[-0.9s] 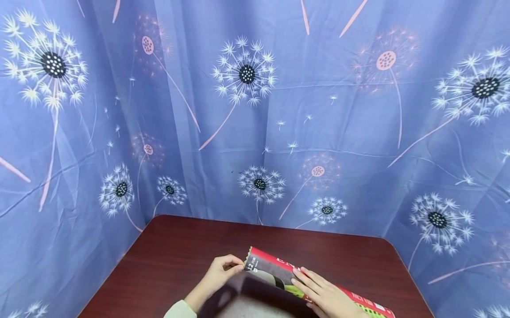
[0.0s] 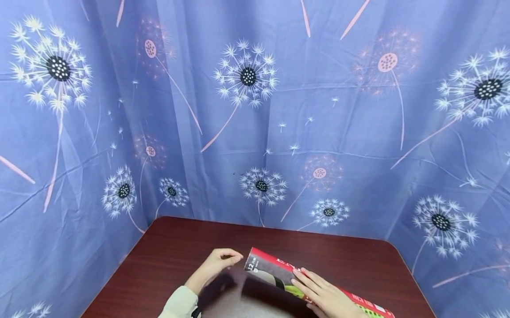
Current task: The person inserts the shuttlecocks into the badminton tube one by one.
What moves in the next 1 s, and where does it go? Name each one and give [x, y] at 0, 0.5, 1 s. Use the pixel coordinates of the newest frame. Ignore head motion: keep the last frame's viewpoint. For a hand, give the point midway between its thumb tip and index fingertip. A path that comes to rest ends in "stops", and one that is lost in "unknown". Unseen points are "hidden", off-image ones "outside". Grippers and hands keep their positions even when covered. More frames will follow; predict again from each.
red and black badminton tube: [312, 290] [332, 277] [336, 274]
left hand: [243, 259] [229, 265] [230, 271]
right hand: [301, 293] [315, 273] [318, 265]

